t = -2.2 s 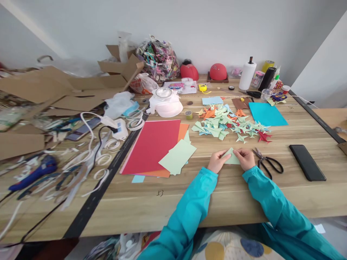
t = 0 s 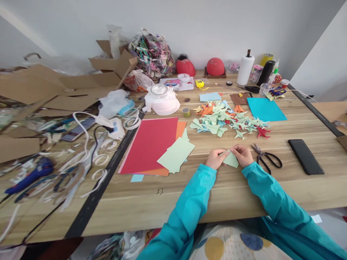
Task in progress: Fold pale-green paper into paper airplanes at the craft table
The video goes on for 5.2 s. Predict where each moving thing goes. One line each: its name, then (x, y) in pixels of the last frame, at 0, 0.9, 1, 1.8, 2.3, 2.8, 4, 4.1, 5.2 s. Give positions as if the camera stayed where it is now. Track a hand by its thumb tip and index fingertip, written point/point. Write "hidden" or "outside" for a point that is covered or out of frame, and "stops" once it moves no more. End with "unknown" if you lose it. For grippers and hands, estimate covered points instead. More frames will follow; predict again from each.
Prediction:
pale-green folded paper: (231, 159) (230, 158) (230, 158) (230, 158) (232, 170) (235, 169) (231, 162) stops
left hand: (232, 152)/(231, 155) (230, 152)/(230, 156) (229, 151)/(229, 156) (231, 153)/(230, 156) (235, 165)/(232, 165) (235, 162)/(234, 165) (230, 151)/(216, 157) (229, 150)/(216, 156) (228, 153)/(221, 159)
right hand: (230, 149)/(231, 152) (230, 151)/(230, 153) (230, 151)/(231, 153) (230, 152)/(232, 155) (227, 159)/(236, 163) (229, 158)/(238, 162) (231, 151)/(236, 158) (230, 151)/(236, 157) (229, 154)/(233, 158)

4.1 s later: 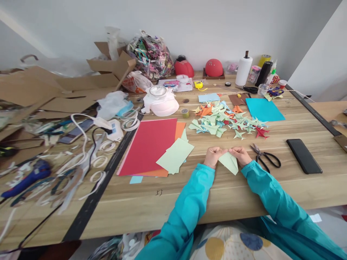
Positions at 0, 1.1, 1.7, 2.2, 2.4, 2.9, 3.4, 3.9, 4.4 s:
pale-green folded paper: (229, 162) (230, 162) (220, 163) (221, 164) (221, 164) (222, 160) (222, 159) (224, 165) (224, 164)
left hand: (228, 150)/(215, 157) (227, 154)/(220, 159) (218, 149)/(215, 157) (224, 154)/(221, 154) (221, 150)/(217, 157) (218, 148)/(217, 154) (227, 155)/(223, 153) (230, 163)/(226, 157) (229, 162)/(227, 155)
right hand: (229, 151)/(235, 158) (228, 154)/(232, 158) (219, 157)/(223, 162) (221, 156)/(223, 160) (221, 158)/(223, 161) (225, 151)/(227, 157) (226, 151)/(229, 156) (225, 155)/(231, 163) (227, 152)/(226, 162)

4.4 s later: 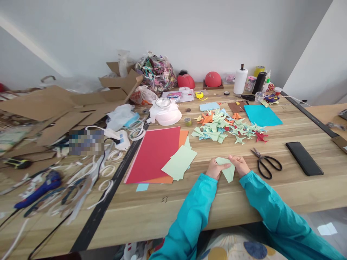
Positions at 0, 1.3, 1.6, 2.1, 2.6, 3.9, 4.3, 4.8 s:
pale-green folded paper: (227, 168) (225, 166) (226, 164) (225, 164) (224, 164) (223, 163) (221, 161) (219, 159)
left hand: (231, 166)/(229, 160) (229, 160)/(228, 159) (231, 165)/(228, 159) (230, 164)/(227, 159) (228, 159)/(227, 157) (227, 159)/(224, 158) (224, 158)/(221, 156) (223, 155)/(219, 155)
right hand: (229, 157)/(229, 166) (228, 157)/(232, 167) (231, 153)/(234, 165) (231, 154)/(233, 166) (229, 156)/(236, 165) (224, 162)/(229, 170) (223, 164)/(229, 171) (222, 164)/(228, 170)

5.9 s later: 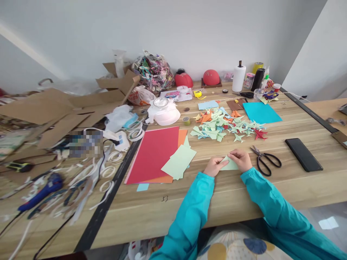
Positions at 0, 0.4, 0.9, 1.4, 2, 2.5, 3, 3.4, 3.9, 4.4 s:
pale-green folded paper: (229, 164) (229, 164) (229, 171) (233, 179) (229, 168) (229, 168) (224, 162) (226, 162) (227, 164) (229, 165)
left hand: (229, 161)/(231, 163) (229, 164)/(232, 163) (231, 166)/(229, 170) (234, 173)/(233, 175) (228, 161)/(229, 165) (228, 160)/(228, 155) (223, 157)/(222, 150) (224, 156)/(223, 152) (227, 159)/(226, 155) (228, 160)/(227, 156)
right hand: (228, 155)/(229, 156) (227, 157)/(228, 158) (227, 156)/(234, 165) (226, 168)/(237, 170) (228, 160)/(237, 167) (228, 160)/(235, 167) (226, 160)/(226, 158) (228, 158)/(226, 154) (228, 157)/(229, 156) (229, 157)/(230, 157)

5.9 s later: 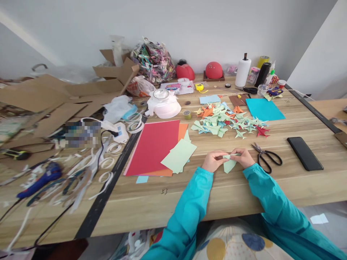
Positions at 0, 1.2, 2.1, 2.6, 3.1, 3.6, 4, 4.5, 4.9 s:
left hand: (230, 160)/(230, 155) (229, 157)/(228, 156) (227, 155)/(227, 155) (227, 155)/(226, 155) (229, 155)/(227, 156) (226, 153)/(224, 155) (228, 154)/(227, 155) stops

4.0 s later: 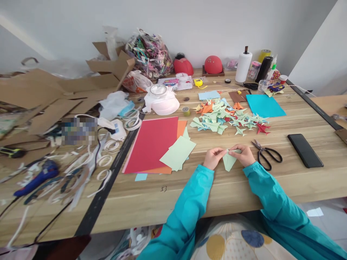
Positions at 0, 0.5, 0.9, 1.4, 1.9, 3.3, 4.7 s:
pale-green folded paper: (229, 160) (228, 159) (229, 160) (228, 163) (228, 160) (227, 169) (226, 170)
left hand: (228, 151)/(227, 152) (227, 151)/(226, 153) (228, 151)/(227, 154) (226, 151)/(225, 156) (227, 150)/(226, 153) (232, 158)/(226, 161) (230, 158)/(224, 163)
right hand: (228, 153)/(229, 152) (227, 153)/(228, 152) (228, 155)/(230, 154) (226, 159)/(228, 157) (227, 156)/(229, 154) (225, 165)/(236, 166) (224, 162)/(234, 167)

